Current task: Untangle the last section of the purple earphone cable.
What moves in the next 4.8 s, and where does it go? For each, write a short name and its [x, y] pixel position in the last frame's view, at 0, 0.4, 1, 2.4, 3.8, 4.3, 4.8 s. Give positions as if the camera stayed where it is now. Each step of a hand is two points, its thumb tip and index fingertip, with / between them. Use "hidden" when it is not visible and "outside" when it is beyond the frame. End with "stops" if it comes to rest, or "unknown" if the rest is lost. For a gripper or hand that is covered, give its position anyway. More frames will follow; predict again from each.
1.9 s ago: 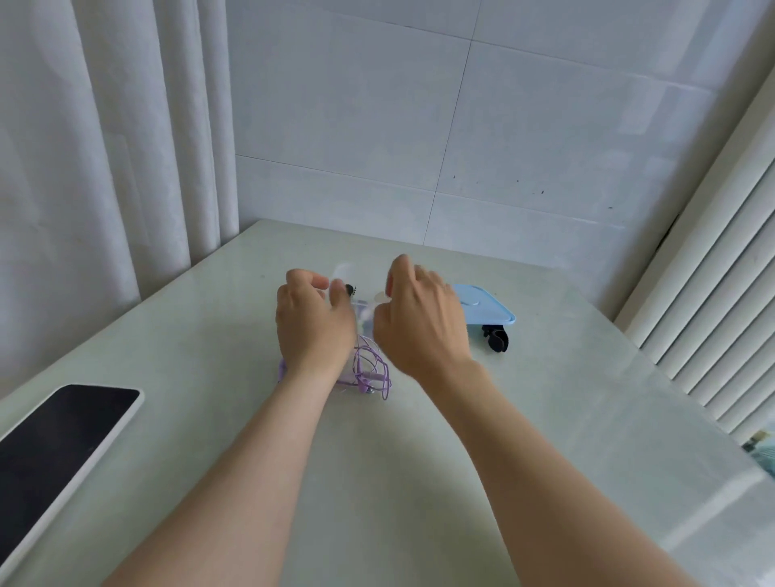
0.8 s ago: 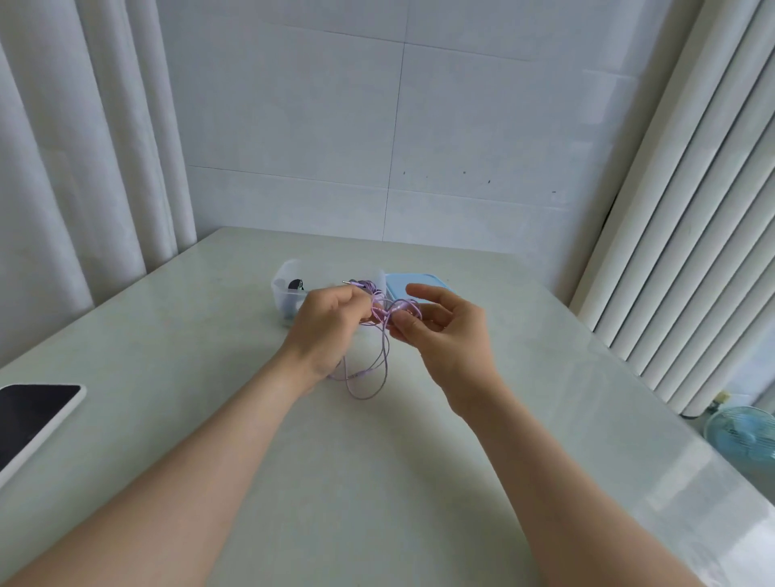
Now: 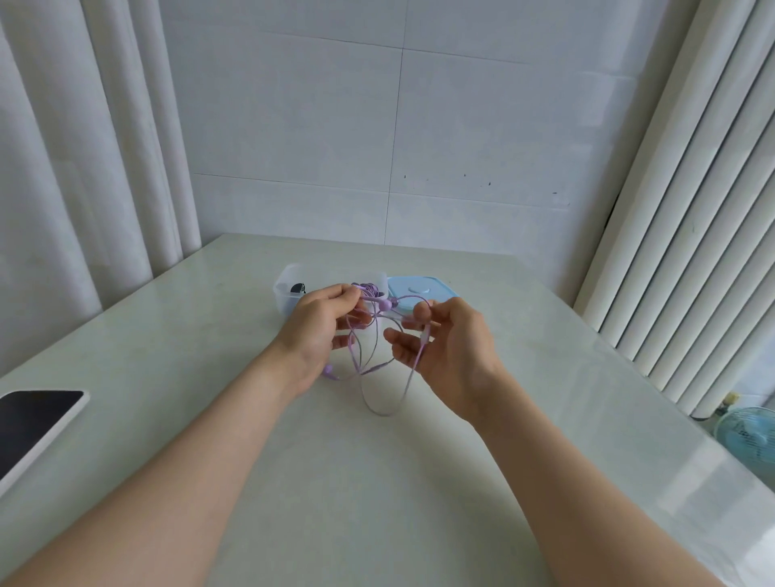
purple earphones with long cable: [380, 333] [366, 332] [366, 333] [374, 349] [385, 348] [383, 342] [393, 341]
left hand: [356, 291]/[375, 310] [369, 289]/[383, 314] [369, 291]/[388, 305] [393, 323]/[410, 308] [394, 310]/[390, 315] [380, 280]/[382, 291] [395, 307]/[395, 317]
right hand: [426, 318]/[420, 325] [401, 308]/[390, 328] [428, 293]/[416, 320] [407, 328]/[388, 328] [414, 323]/[413, 351] [436, 304]/[416, 326] [419, 302]/[420, 330]

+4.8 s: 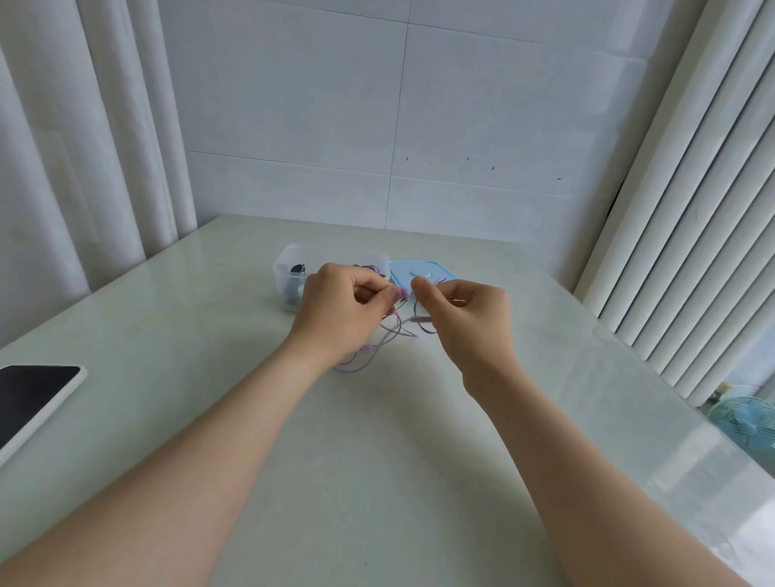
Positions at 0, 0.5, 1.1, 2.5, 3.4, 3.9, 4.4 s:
purple earphones with long cable: [395, 322] [386, 320] [409, 331] [423, 352] [381, 301] [390, 305] [470, 309]
left hand: [398, 288]/[398, 297] [290, 238]/[309, 247] [371, 291]/[358, 314] [320, 258]/[331, 292] [365, 270]/[408, 264] [393, 274]/[418, 311] [350, 268]/[306, 307]
right hand: [423, 283]/[423, 310] [450, 274]/[439, 287] [457, 254]/[449, 269] [540, 247]/[533, 253] [417, 305]/[398, 273] [432, 326]/[370, 294] [515, 271]/[558, 248]

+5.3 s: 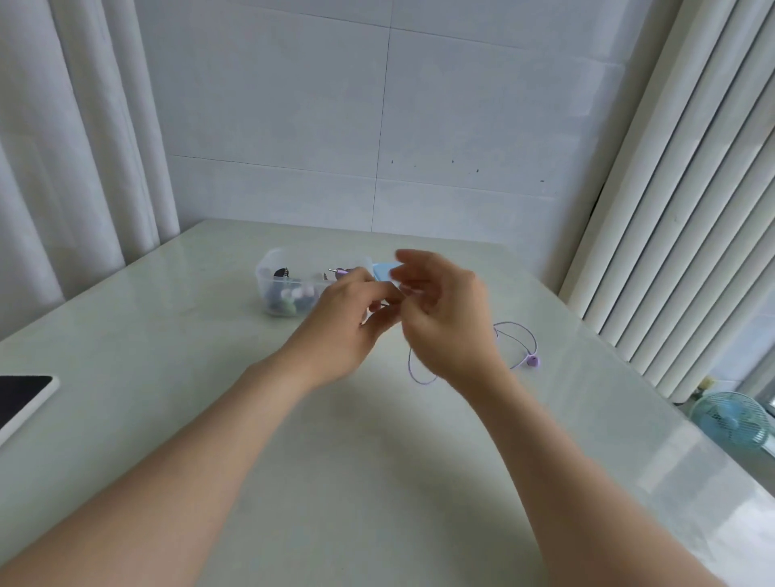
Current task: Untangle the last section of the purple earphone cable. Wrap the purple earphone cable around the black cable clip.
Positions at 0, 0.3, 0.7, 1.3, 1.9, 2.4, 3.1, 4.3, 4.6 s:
purple earphones with long cable: [499, 341] [507, 341] [511, 341] [513, 346] [513, 348] [482, 339] [484, 335] [489, 330] [404, 341]
black cable clip: [424, 305] [424, 305] [424, 305] [424, 305] [424, 301] [383, 287] [378, 287] stops
left hand: [396, 308]/[408, 314] [407, 317]/[400, 296] [390, 322]/[401, 313] [359, 327]/[370, 327] [364, 326]/[374, 332] [373, 279]/[399, 307] [383, 298]/[389, 300] [375, 270]/[394, 296] [375, 281]/[380, 293]
right hand: [422, 300]/[397, 259] [419, 318]/[396, 303] [417, 328]/[404, 314] [432, 296]/[426, 298] [437, 308]/[439, 327] [413, 296]/[393, 312] [415, 281]/[415, 284] [397, 290]/[384, 289] [403, 287]/[398, 297]

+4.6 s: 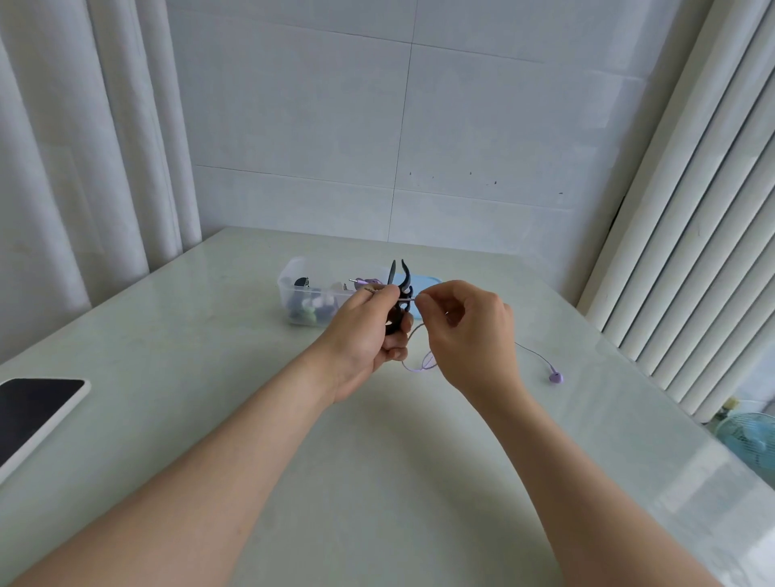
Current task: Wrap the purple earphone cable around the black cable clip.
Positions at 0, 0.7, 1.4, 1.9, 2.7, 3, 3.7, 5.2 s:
purple earphones with long cable: [426, 353] [424, 351] [411, 353] [408, 355] [432, 353] [451, 358] [420, 368] [447, 372]
black cable clip: [400, 298] [404, 297] [398, 289] [397, 309] [419, 315] [421, 312] [389, 289] [413, 323]
left hand: [398, 293]/[403, 305] [401, 287]/[418, 294] [391, 278]/[404, 286] [401, 293]/[404, 297] [411, 304]/[418, 321] [408, 309]/[431, 303] [381, 279]/[384, 285] [408, 320]/[416, 317]
right hand: [427, 299]/[421, 309] [428, 292]/[429, 308] [423, 321]/[408, 334] [416, 310]/[401, 327] [446, 292]/[431, 306] [461, 292]/[450, 305] [404, 331]/[400, 347] [442, 302]/[444, 323]

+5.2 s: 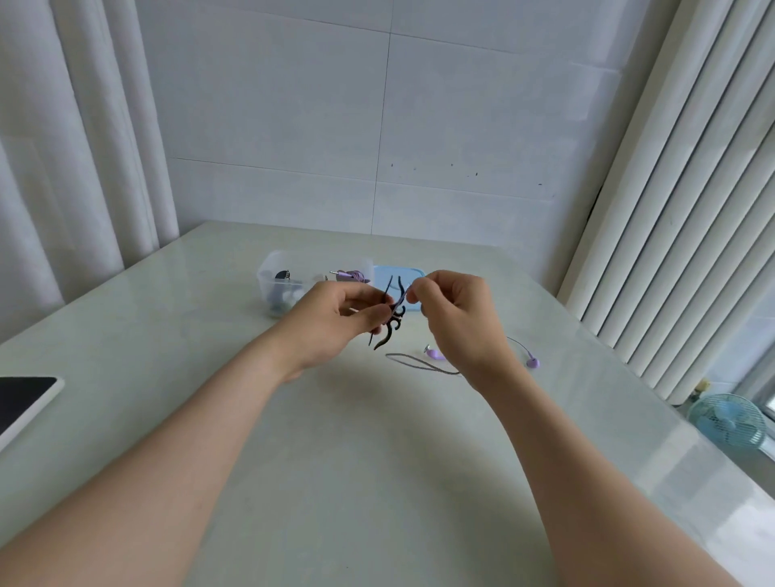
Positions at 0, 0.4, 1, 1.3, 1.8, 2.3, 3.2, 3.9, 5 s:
purple earphones with long cable: [426, 359] [440, 361] [478, 333] [434, 351] [433, 349] [480, 331] [439, 352] [433, 338] [374, 314]
black cable clip: [392, 312] [399, 306] [372, 281] [382, 307] [400, 323] [371, 282] [399, 308] [412, 313] [366, 275]
left hand: [387, 309]/[395, 307] [391, 307]/[404, 299] [362, 270]/[374, 289] [378, 301]/[385, 301] [393, 318]/[406, 319] [362, 273]/[367, 275] [412, 311]/[397, 310] [402, 318]/[408, 309] [366, 272]/[368, 282]
right hand: [419, 291]/[422, 311] [442, 294]/[433, 313] [382, 320]/[375, 346] [426, 282]/[425, 300] [439, 284]/[426, 298] [385, 325]/[373, 350] [421, 296]/[416, 320] [434, 270]/[438, 280] [386, 339]/[386, 362]

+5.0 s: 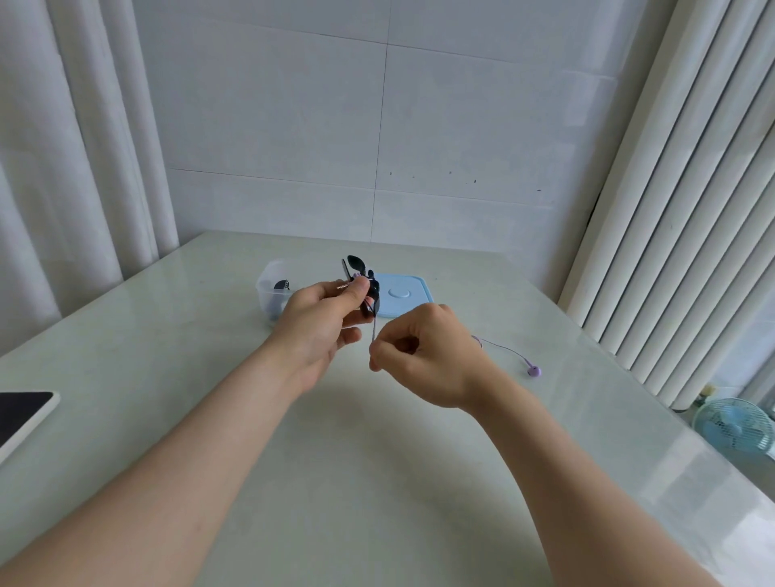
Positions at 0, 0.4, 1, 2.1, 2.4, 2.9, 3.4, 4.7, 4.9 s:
purple earphones with long cable: [373, 324] [368, 305] [410, 333] [438, 380] [440, 379] [434, 389] [418, 308] [375, 310] [390, 319]
black cable clip: [364, 284] [369, 301] [409, 331] [394, 323] [401, 315] [378, 285] [412, 337] [373, 301] [385, 323]
left hand: [365, 282]/[367, 292] [377, 298]/[368, 300] [400, 334]/[412, 321] [381, 323]/[394, 319] [383, 317]/[403, 314] [372, 282]/[373, 280] [412, 346]/[412, 330] [369, 299]/[370, 294] [383, 318]/[394, 315]
right hand: [385, 349]/[386, 373] [392, 334]/[394, 356] [435, 295]/[430, 306] [427, 289]/[420, 291] [438, 286]/[429, 290] [396, 330]/[381, 347] [432, 278]/[423, 297] [398, 321]/[386, 344] [424, 293]/[409, 314]

